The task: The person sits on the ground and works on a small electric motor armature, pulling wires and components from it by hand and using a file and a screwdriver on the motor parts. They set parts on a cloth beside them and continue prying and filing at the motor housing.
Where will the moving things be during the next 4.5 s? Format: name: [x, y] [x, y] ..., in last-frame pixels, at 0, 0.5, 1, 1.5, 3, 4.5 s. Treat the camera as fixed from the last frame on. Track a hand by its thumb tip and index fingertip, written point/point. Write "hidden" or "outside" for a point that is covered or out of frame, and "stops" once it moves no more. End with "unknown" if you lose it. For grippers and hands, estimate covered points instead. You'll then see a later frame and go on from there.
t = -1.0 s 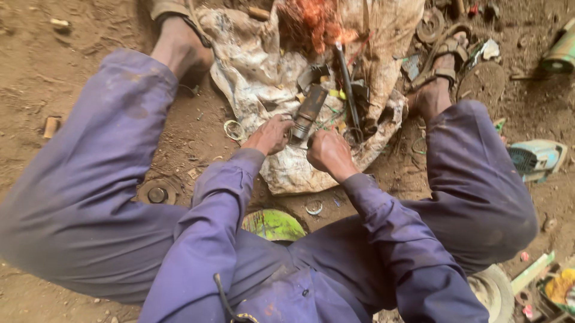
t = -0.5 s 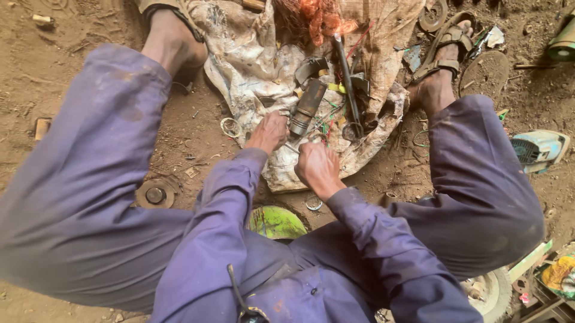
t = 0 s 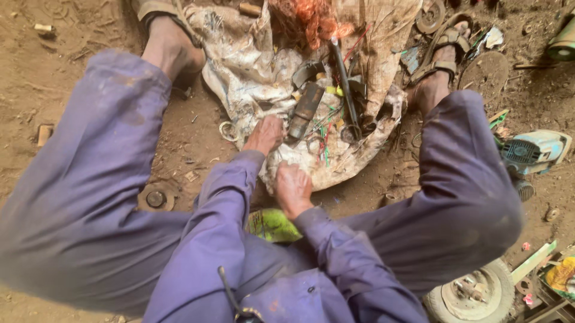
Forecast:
green-handled screwdriver: [295, 151] [298, 149] [300, 147] [298, 148] [291, 140] [313, 147]
left hand: [288, 127]/[278, 130] [283, 117]/[276, 119] [263, 112]/[274, 108] [273, 122]/[274, 109] [264, 125]/[268, 116] [272, 125]/[283, 105]
right hand: [284, 170]/[286, 169] [308, 168]/[305, 170] [313, 157]/[311, 161] [313, 161]/[310, 172] [298, 151]/[298, 153] [327, 150]/[322, 156]

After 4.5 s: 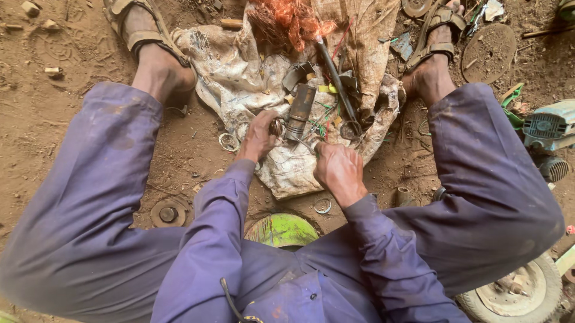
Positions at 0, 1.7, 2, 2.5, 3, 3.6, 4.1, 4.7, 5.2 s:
green-handled screwdriver: [309, 148] hidden [419, 80] [450, 99] [419, 107] [401, 108] [399, 107] [429, 103] [353, 99]
small round motor part with copper windings: [277, 127] hidden [351, 151] [416, 167] [413, 188] [405, 192] [401, 187] [393, 171] [280, 108]
left hand: [272, 131]/[280, 110] outside [369, 188]/[366, 124] [407, 189]/[420, 143] [407, 191]/[425, 163] [397, 206]/[406, 180] [401, 199]/[396, 190] [391, 204]/[421, 146] [276, 115]/[289, 90]
right hand: [324, 149]/[320, 156] [454, 133]/[472, 94] [363, 188]/[384, 125] [402, 217]/[414, 129] [408, 232]/[389, 143] [401, 237]/[376, 150] [400, 229]/[377, 145] [400, 214]/[392, 129] [345, 141]/[348, 126]

